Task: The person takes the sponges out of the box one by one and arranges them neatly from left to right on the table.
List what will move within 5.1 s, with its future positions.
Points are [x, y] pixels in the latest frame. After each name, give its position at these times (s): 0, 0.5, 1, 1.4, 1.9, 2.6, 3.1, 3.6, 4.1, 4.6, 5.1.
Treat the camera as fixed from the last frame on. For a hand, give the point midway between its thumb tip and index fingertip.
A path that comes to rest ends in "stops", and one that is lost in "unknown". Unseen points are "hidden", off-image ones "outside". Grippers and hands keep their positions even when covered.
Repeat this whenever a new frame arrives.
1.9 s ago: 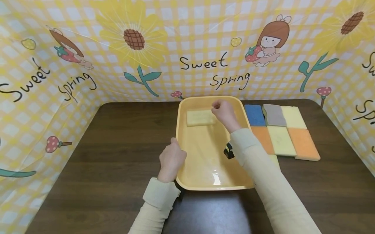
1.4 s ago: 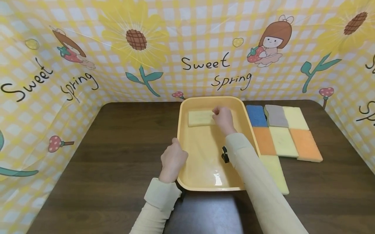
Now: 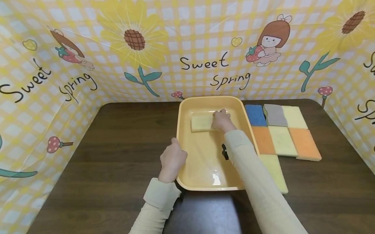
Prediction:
pale yellow sponge: [205, 124] [205, 121] [206, 120] [207, 120] [207, 121] [211, 114] [216, 110] [223, 109] [237, 110] [250, 117] [263, 127]
right hand: [208, 119] [209, 119] [208, 117] [209, 117] [206, 117] [211, 114] [216, 112] [223, 108] [238, 109] [251, 117] [265, 126]

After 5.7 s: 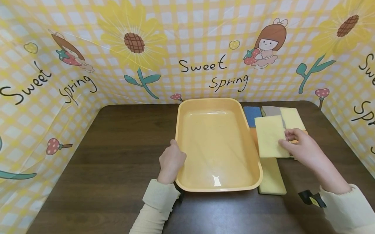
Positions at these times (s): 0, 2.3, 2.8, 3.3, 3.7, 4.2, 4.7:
pale yellow sponge: [272, 136] [297, 173] [295, 174] [294, 175] [294, 174] [294, 175] hidden
right hand: [273, 136] [299, 172] [296, 174] stops

